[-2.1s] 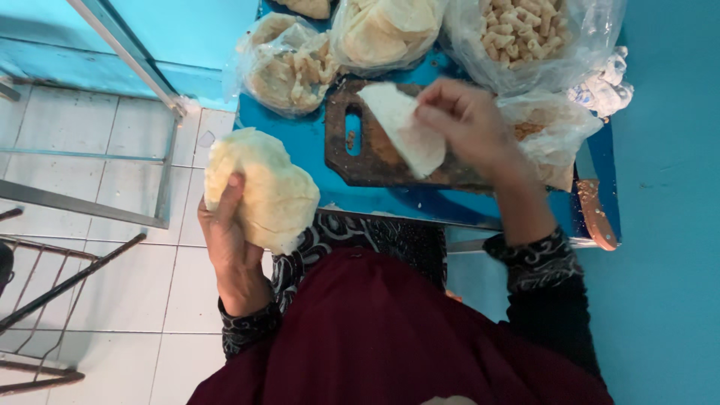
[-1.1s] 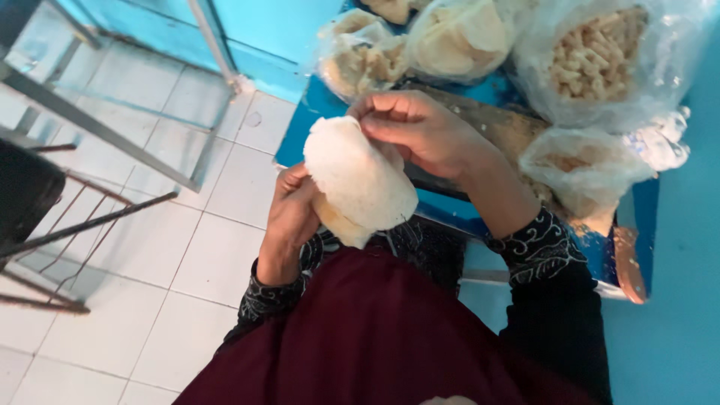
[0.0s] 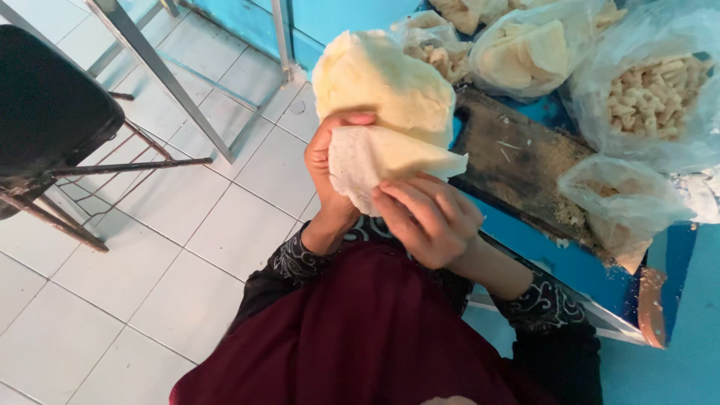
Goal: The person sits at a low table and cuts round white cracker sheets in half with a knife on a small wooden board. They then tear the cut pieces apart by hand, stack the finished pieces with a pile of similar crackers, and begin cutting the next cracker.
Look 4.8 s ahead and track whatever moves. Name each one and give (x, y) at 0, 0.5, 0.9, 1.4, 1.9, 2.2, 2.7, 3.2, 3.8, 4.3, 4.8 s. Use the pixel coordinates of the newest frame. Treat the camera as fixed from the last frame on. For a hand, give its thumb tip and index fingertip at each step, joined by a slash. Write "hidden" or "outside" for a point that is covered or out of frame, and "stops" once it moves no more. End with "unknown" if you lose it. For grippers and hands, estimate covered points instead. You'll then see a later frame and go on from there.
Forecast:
stack of pale yellow cracker sheets: (382, 88) (411, 150) (393, 136) (432, 147) (444, 150) (444, 158) (439, 164) (450, 172) (460, 174) (425, 181) (427, 166)
round white cracker sheet: (382, 165) (529, 125) (513, 126) (535, 114) stops
left hand: (369, 140)/(368, 125) (405, 135)/(411, 122) (378, 134)/(382, 96) (408, 138)/(405, 103) (404, 149)/(431, 150) (408, 157)/(434, 158) (415, 163)/(427, 158) (432, 179)/(444, 168) (446, 201)/(446, 192) (428, 183)/(430, 168) (434, 182)/(431, 163)
right hand: (388, 196)/(379, 190) (550, 106)/(547, 100) (494, 183)/(491, 159) (452, 198)/(468, 178) (437, 186)/(451, 176) (449, 180)/(470, 167) (469, 167)/(473, 163) (467, 178)/(472, 174) (456, 210)/(470, 185) (468, 197)/(469, 185) (445, 212)/(459, 203)

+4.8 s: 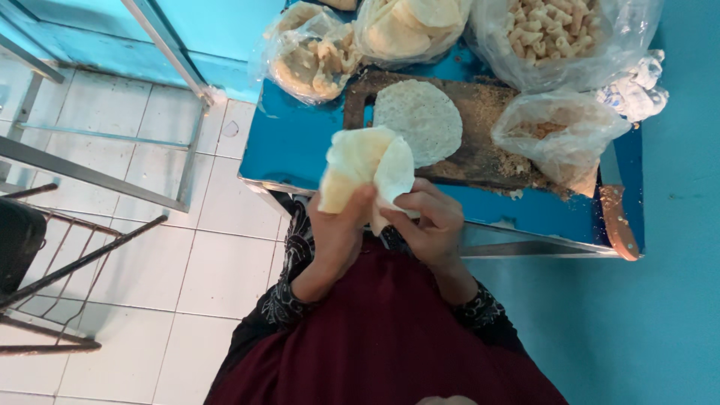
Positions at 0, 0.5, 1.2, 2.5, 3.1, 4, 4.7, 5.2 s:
stack of pale yellow cracker sheets: (354, 171) (359, 173) (290, 160) (287, 157) (334, 158) (285, 147) (288, 143) (290, 141)
half-round pale cracker sheet: (395, 174) (405, 173) (458, 154) (401, 118) stops
small white cracker scrap: hidden hidden hidden hidden (367, 206) (400, 215) (535, 0) hidden
left hand: (366, 186)/(358, 164) (352, 193)/(311, 189) (295, 170)/(253, 149) (292, 167)/(257, 148) (295, 166)/(335, 140) (293, 160)/(265, 136) (274, 153)/(274, 128) (265, 153)/(283, 129)
right hand: (390, 210)/(399, 197) (427, 177)/(407, 155) (527, 151)/(513, 138) (432, 159)/(431, 128) (363, 212)/(369, 202) (408, 220)/(412, 213) (557, 2)/outside unknown

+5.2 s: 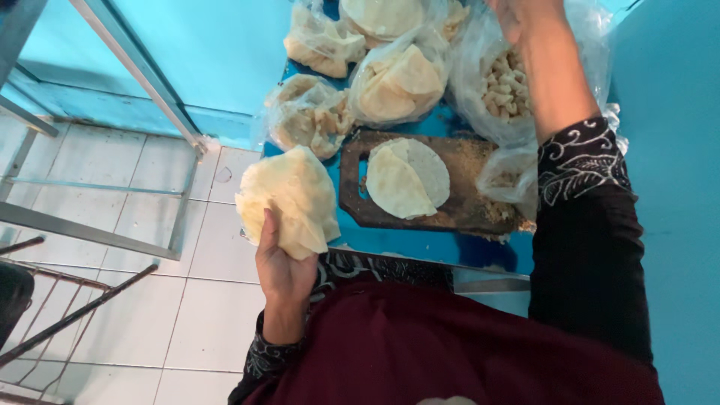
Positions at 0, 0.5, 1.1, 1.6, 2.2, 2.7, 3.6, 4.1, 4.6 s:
stack of pale yellow cracker sheets: (288, 200) (303, 198) (335, 213) (350, 223) (339, 214) (340, 217) (306, 212) (308, 203) (329, 207)
torn strip of cracker sheet: hidden hidden (394, 215) (386, 241) (358, 253) (356, 259) (370, 266) (474, 123) hidden
left hand: (264, 214)/(281, 188) (272, 218)/(300, 184) (306, 230)/(342, 204) (330, 251)/(352, 218) (261, 248)/(319, 195) (335, 248)/(332, 206) (317, 226)/(294, 202) (273, 216)/(293, 187) (271, 221)/(317, 186)

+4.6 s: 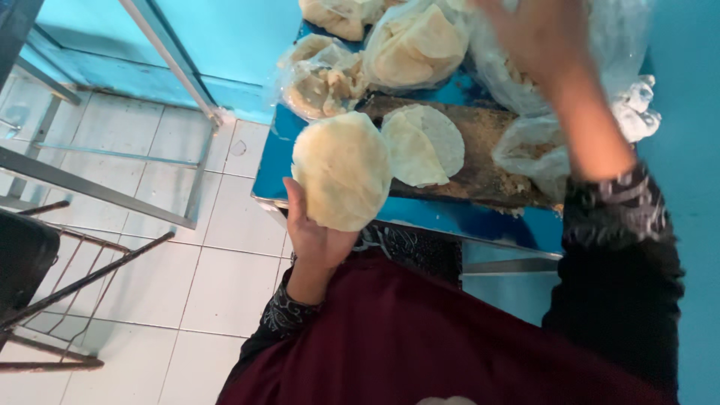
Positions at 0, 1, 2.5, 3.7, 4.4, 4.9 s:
stack of pale yellow cracker sheets: (341, 170) (386, 195) (355, 181) (303, 181) (318, 184) (327, 183)
thin torn cracker sheet with a hole: hidden hidden (388, 190) (463, 115) (423, 134) (434, 126)
left hand: (284, 181)/(330, 149) (359, 191)/(380, 177) (320, 183)/(348, 163) (258, 185)/(274, 162) (276, 180)/(296, 157) (287, 176)/(304, 156)

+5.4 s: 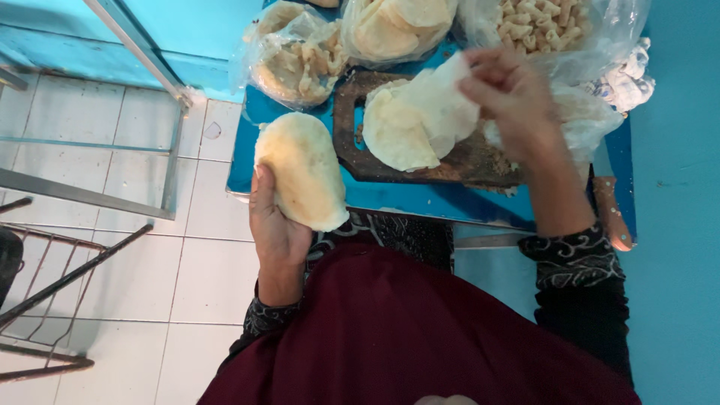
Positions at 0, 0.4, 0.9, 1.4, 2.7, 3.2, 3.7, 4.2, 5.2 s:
stack of pale yellow cracker sheets: (302, 170) (300, 171) (301, 173) (303, 174) (322, 175) (367, 168) (381, 165) (391, 173) (398, 166)
thin torn cracker sheet with a hole: (441, 104) (444, 101) (443, 160) (421, 125) (415, 117) stops
left hand: (257, 168)/(274, 144) (256, 169)/(275, 146) (258, 171)/(278, 147) (259, 171)/(280, 148) (275, 168)/(295, 144) (321, 166)/(356, 145) (355, 199)/(370, 162) (363, 208)/(380, 170) (371, 217)/(371, 185)
right hand: (461, 87)/(460, 68) (478, 103)/(470, 75) (472, 132)/(485, 125) (431, 84)/(435, 78) (440, 150)/(442, 144) (388, 229)/(389, 211) (373, 225)/(373, 206) (381, 221)/(379, 211) (394, 214)/(396, 199)

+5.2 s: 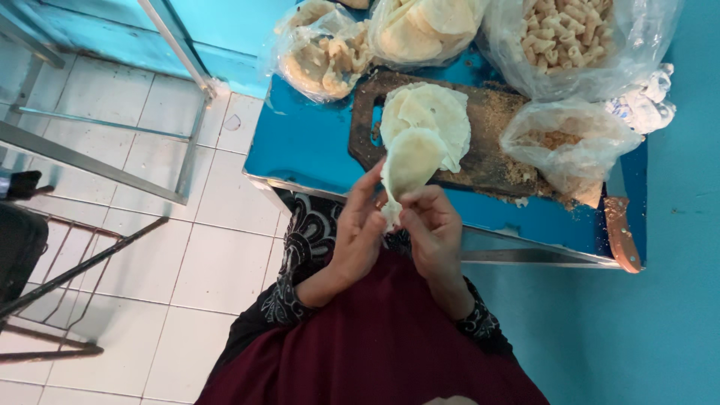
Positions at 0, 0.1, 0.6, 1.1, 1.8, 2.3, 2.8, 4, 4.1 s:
stack of pale yellow cracker sheets: (411, 166) (414, 164) (424, 182) (421, 185) (399, 197) (408, 197) (410, 197) (392, 221) (388, 221)
left hand: (379, 214)/(382, 183) (394, 213)/(385, 185) (398, 217)/(400, 196) (397, 215)/(401, 208) (389, 214)/(386, 202) (399, 226)/(394, 214) (390, 222)/(389, 214) (396, 241)/(386, 214) (392, 222)/(387, 207)
right hand: (402, 214)/(406, 199) (400, 213)/(407, 197) (408, 215)/(407, 207) (412, 221)/(407, 214) (400, 227)/(403, 217) (407, 221)/(403, 219) (395, 228)/(400, 221) (405, 227)/(405, 223) (404, 227)/(406, 224)

